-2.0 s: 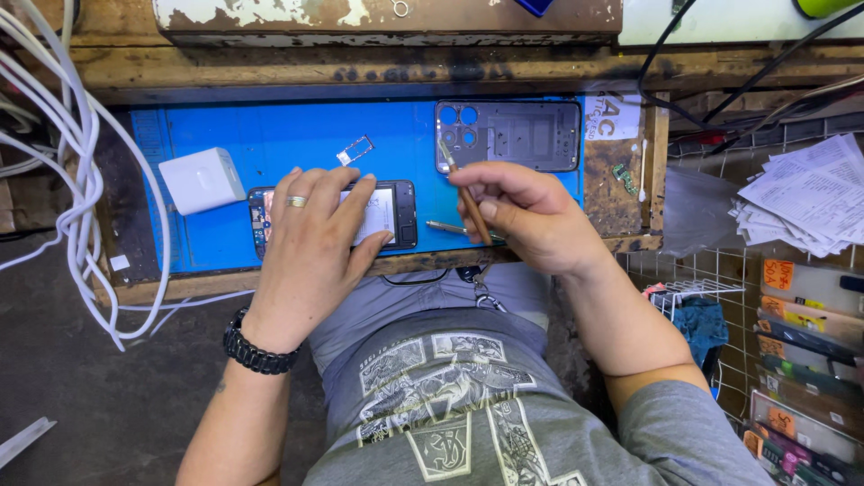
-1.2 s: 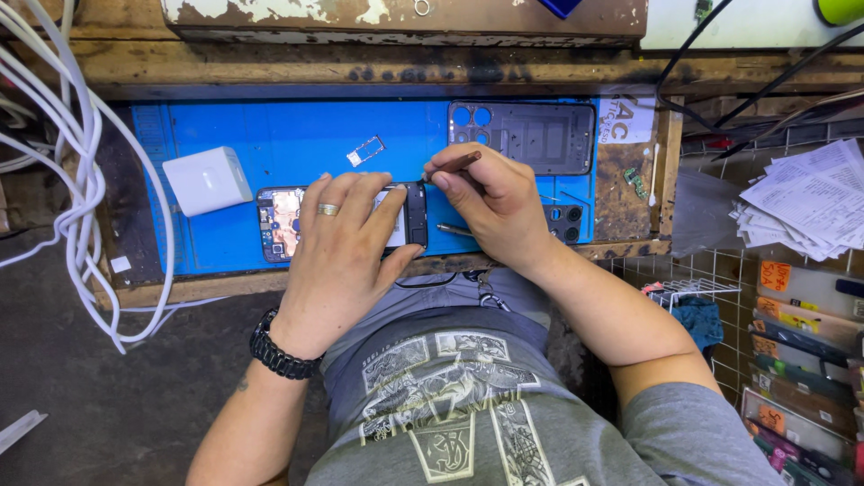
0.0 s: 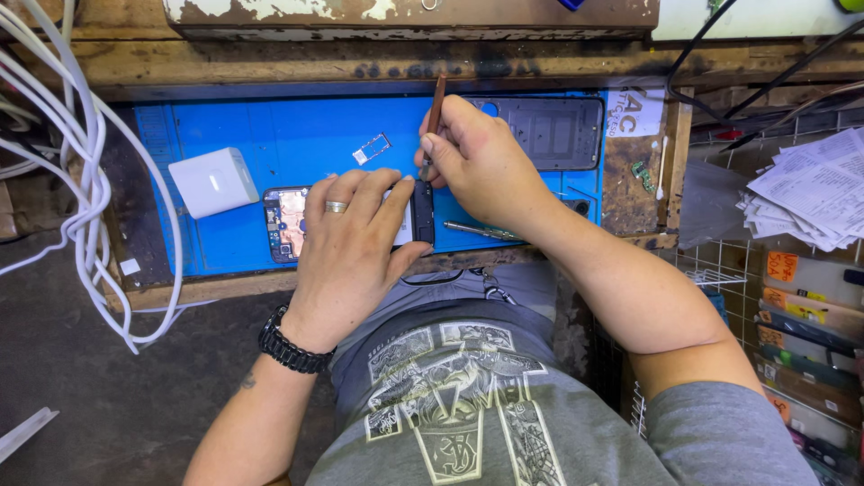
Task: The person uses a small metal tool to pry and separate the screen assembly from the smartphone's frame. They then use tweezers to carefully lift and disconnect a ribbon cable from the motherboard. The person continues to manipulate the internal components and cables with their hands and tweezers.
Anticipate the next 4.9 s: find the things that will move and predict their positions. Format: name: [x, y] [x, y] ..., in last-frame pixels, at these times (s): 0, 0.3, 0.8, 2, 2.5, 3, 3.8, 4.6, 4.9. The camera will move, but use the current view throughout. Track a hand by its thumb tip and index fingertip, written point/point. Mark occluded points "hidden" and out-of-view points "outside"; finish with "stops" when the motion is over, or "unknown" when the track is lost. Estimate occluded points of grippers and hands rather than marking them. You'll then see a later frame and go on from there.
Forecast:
wooden-handled pry blade: [432, 126] [433, 127] [417, 157] [469, 219] [488, 157] [484, 184] [479, 161] [464, 142] [465, 140]
left hand: [424, 253]/[410, 182] [424, 253]/[412, 180] [425, 252]/[414, 183] [427, 257]/[422, 184] [429, 258]/[426, 184] [428, 258]/[425, 182] [428, 261]/[426, 185] [428, 261]/[427, 183] [429, 259]/[429, 191]
right hand: [424, 136]/[425, 138] [425, 135]/[425, 139] [417, 161]/[418, 163] [450, 213]/[457, 198] [470, 173]/[471, 157] [463, 195]/[468, 174] [461, 181]/[459, 166] [455, 155]/[452, 147] [455, 154]/[452, 147]

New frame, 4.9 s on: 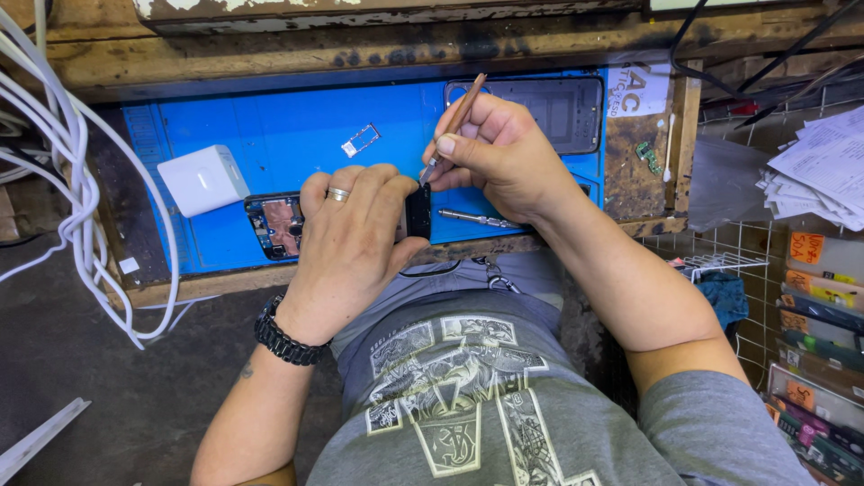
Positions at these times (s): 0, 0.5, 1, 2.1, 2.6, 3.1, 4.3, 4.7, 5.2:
opened smartphone with exposed battery: [339, 221] [337, 220] [343, 212] stops
wooden-handled pry blade: [454, 126] [453, 127] [481, 154] [490, 203] stops
silver precision screwdriver: [477, 219] [477, 219] [477, 219] [467, 213] [493, 192] [474, 191] [472, 193] [497, 190] [444, 237]
left hand: [421, 251]/[415, 182] [420, 244]/[413, 186] [419, 241]/[412, 174] [411, 243]/[416, 168] [411, 244]/[417, 171] [413, 246]/[419, 172] [412, 244]/[416, 177] [416, 202]/[408, 179] [422, 198]/[413, 180]
right hand: [443, 140]/[441, 133] [442, 142]/[440, 133] [463, 171]/[462, 157] [481, 234]/[462, 209] [492, 208]/[496, 188] [463, 193]/[487, 167] [463, 195]/[480, 164] [489, 202]/[534, 158] [439, 241]/[452, 226]

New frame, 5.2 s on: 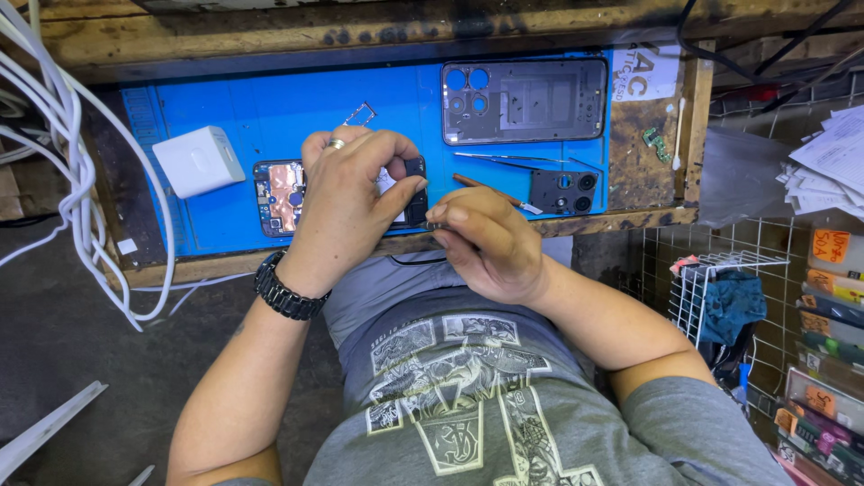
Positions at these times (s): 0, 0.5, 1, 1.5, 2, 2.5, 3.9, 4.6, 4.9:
silver precision screwdriver: [443, 225] [449, 234] [431, 236] [409, 222] [418, 224] [448, 233] [595, 131] [592, 128] [574, 135]
small black speaker cover: [417, 194] [417, 194] [417, 194] [414, 191] [414, 196] [415, 195] [483, 117] [466, 98] [467, 104]
left hand: [422, 185]/[412, 167] [427, 175]/[412, 168] [427, 174]/[409, 169] [426, 174]/[408, 170] [427, 172]/[408, 169] [424, 168]/[407, 164] [449, 150]/[460, 137] [459, 139]/[450, 116] [506, 150]/[496, 138]
right hand: [438, 230]/[449, 213] [425, 244]/[429, 242] [418, 251]/[420, 242] [424, 259]/[410, 250] [429, 256]/[417, 244] [456, 230]/[456, 218] [609, 141]/[665, 112] [601, 136]/[655, 102] [590, 142]/[648, 113]

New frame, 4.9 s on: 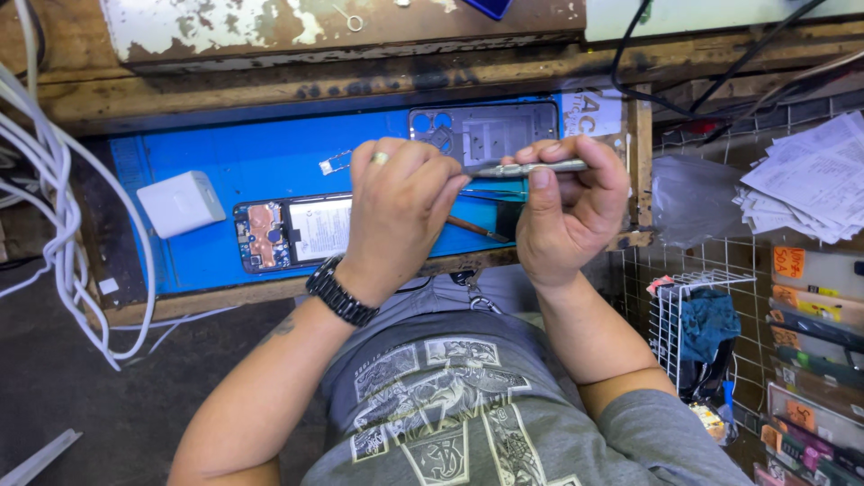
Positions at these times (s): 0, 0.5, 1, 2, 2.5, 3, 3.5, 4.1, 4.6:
opened smartphone with exposed battery: [319, 229] [319, 229] [311, 239] [341, 213] [347, 203] [344, 197] [349, 192] [367, 191] [361, 201]
silver precision screwdriver: [524, 170] [571, 182] hidden hidden hidden hidden hidden hidden hidden
left hand: [467, 187]/[457, 177] [378, 237]/[372, 190] [351, 272]/[347, 193] [356, 172]/[343, 169] [321, 143]/[345, 134] [318, 127]/[337, 135] [324, 129]/[338, 112] [321, 153]/[328, 138] [316, 179]/[318, 156]
right hand: [538, 176]/[582, 149] [566, 171]/[595, 141] [420, 238]/[415, 194] [395, 165]/[386, 151] [361, 136]/[362, 118] [358, 133]/[355, 115] [360, 132]/[355, 111] [378, 143]/[363, 123] [368, 164]/[354, 138]

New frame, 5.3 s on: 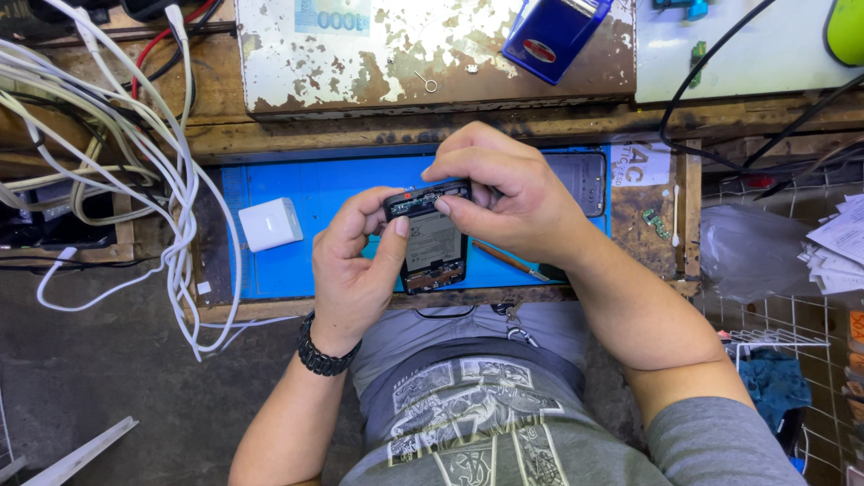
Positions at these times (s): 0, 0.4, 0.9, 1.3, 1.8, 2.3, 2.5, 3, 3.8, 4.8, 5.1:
opened smartphone with exposed battery: [431, 236] [429, 237] [424, 242] [423, 243] [411, 258] [365, 285] [373, 278] [382, 269] [388, 276] [395, 274] [403, 268]
left hand: [405, 221]/[400, 191] [401, 220]/[391, 181] [396, 230]/[396, 223] [398, 236]/[393, 226] [400, 210]/[398, 199] [405, 236]/[404, 228] [408, 231]/[409, 219] [403, 220]/[398, 200] [398, 221]/[404, 212] stops
right hand: [443, 207]/[434, 180] [435, 205]/[432, 185] [437, 230]/[439, 215] [438, 232]/[434, 217] [439, 215]/[437, 205] [433, 234]/[429, 218] [434, 233]/[430, 218] [424, 237]/[415, 206] [411, 233]/[414, 225] [421, 227]/[421, 220] [426, 216]/[426, 210]

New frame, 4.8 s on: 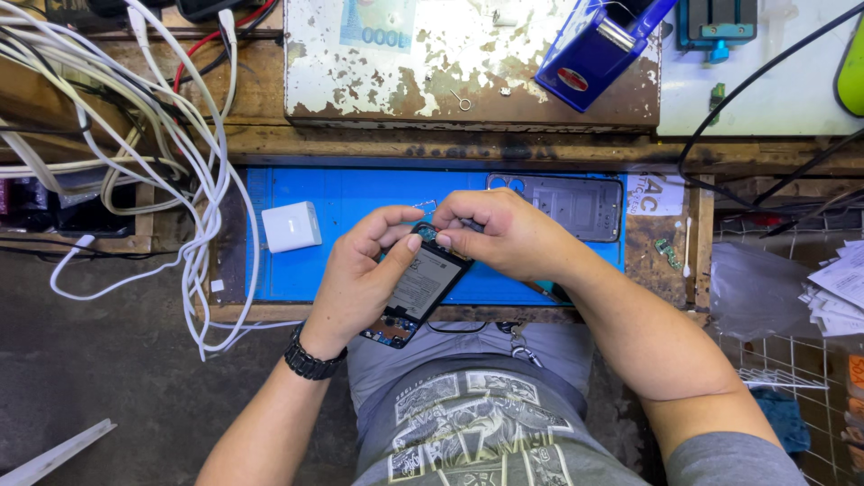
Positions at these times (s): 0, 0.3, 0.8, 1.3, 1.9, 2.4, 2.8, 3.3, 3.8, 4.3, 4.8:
opened smartphone with exposed battery: [414, 285] [422, 279] [426, 279] [423, 291] [429, 291] [430, 295] [429, 285] [424, 284] [420, 287] [428, 292] [428, 298]
left hand: [418, 241]/[423, 221] [423, 237]/[423, 222] [427, 236]/[425, 227] [420, 262]/[416, 227] [414, 257]/[414, 229] [418, 253]/[417, 236] [412, 250]/[404, 222] [408, 251]/[405, 222] [414, 255]/[406, 231] [423, 261]/[409, 238] [421, 266]/[412, 233]
right hand: [442, 241]/[442, 235] [448, 231]/[447, 225] [451, 230]/[450, 222] [444, 242]/[438, 231] [440, 246]/[434, 236] [438, 252]/[432, 239] [445, 250]/[439, 226] [437, 264]/[432, 247] [445, 254]/[446, 243] [438, 243]/[446, 222] [438, 251]/[437, 248]

